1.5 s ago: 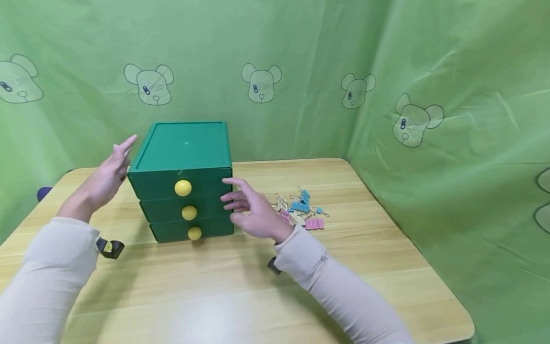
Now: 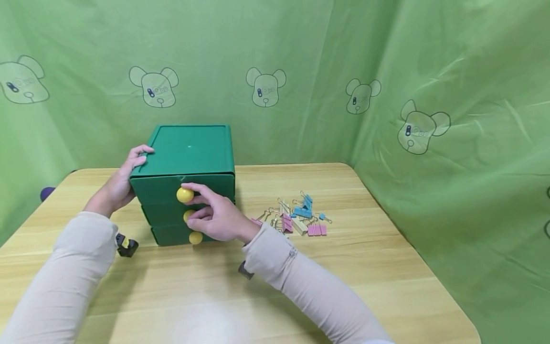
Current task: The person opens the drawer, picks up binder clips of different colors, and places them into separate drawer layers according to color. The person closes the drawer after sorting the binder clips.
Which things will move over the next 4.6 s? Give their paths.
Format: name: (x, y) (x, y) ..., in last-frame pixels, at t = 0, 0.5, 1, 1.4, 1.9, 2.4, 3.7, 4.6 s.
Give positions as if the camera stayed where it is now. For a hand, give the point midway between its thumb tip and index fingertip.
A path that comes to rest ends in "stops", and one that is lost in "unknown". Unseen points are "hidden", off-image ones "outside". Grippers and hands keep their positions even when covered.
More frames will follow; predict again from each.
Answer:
green plastic drawer with yellow knob: (184, 188) (183, 193) (180, 199) (180, 205) (179, 207) (178, 211) stops
right hand: (199, 204) (198, 211) (197, 224) (196, 233) (195, 239) (194, 247) (204, 240) (276, 187)

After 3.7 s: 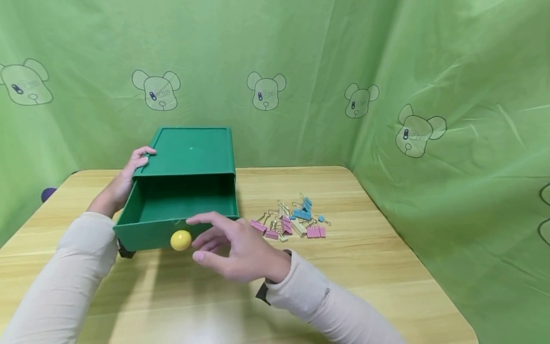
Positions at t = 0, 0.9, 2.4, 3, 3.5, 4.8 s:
large pink binder clip: (316, 231) hidden (313, 232) (313, 231) (314, 230) (312, 216)
right hand: (206, 239) (276, 188) (320, 225) (322, 231) (326, 233) (326, 219)

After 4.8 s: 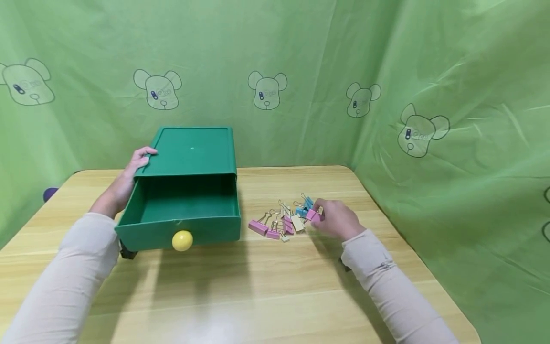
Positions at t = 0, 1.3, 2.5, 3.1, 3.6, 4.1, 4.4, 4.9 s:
large pink binder clip: (314, 216) (308, 203) (289, 193) (276, 188) (259, 185) (249, 185) (243, 183) (231, 183)
right hand: (327, 219) (319, 204) (299, 194) (286, 190) (270, 185) (260, 184) (253, 182) (242, 181)

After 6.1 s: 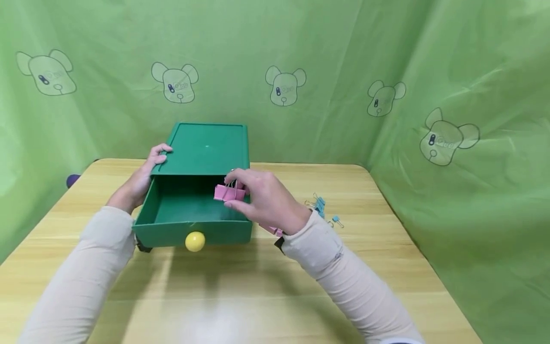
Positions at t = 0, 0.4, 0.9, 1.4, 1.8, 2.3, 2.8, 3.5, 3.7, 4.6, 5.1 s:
large pink binder clip: (229, 193) (230, 194) (229, 214) stops
pink binder clip: hidden hidden hidden hidden hidden hidden (298, 224) (301, 224) (303, 222) (303, 217) (302, 212)
right hand: (241, 194) (240, 194) (253, 187) (278, 191) (292, 204) (303, 216) (306, 225) (308, 224) (310, 222) (310, 215) (308, 210)

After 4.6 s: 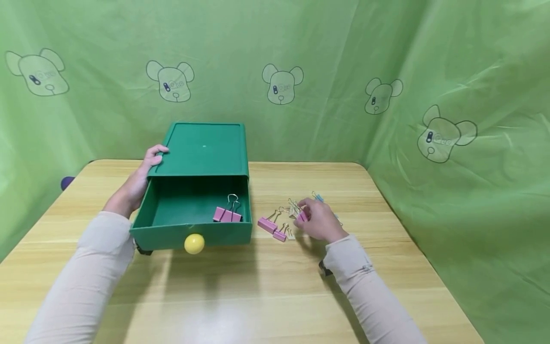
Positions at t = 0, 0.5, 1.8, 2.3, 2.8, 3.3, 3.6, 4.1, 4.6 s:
pink binder clip: (302, 216) (302, 211) (292, 197) (289, 192) (280, 188) (266, 183) (256, 185) (241, 188) (230, 189)
right hand: (309, 213) (308, 209) (300, 195) (297, 192) (289, 187) (275, 184) (265, 184) (251, 189) (241, 190)

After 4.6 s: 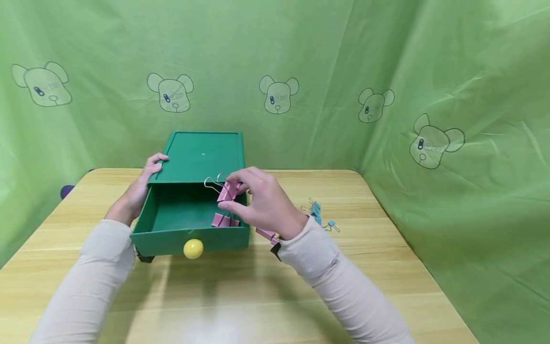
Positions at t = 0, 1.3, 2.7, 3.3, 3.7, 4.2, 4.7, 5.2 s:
pink binder clip: (228, 193) (198, 219) stops
right hand: (238, 195) (230, 197) (262, 189) (276, 196) (284, 206) (290, 220) (287, 239) (288, 245)

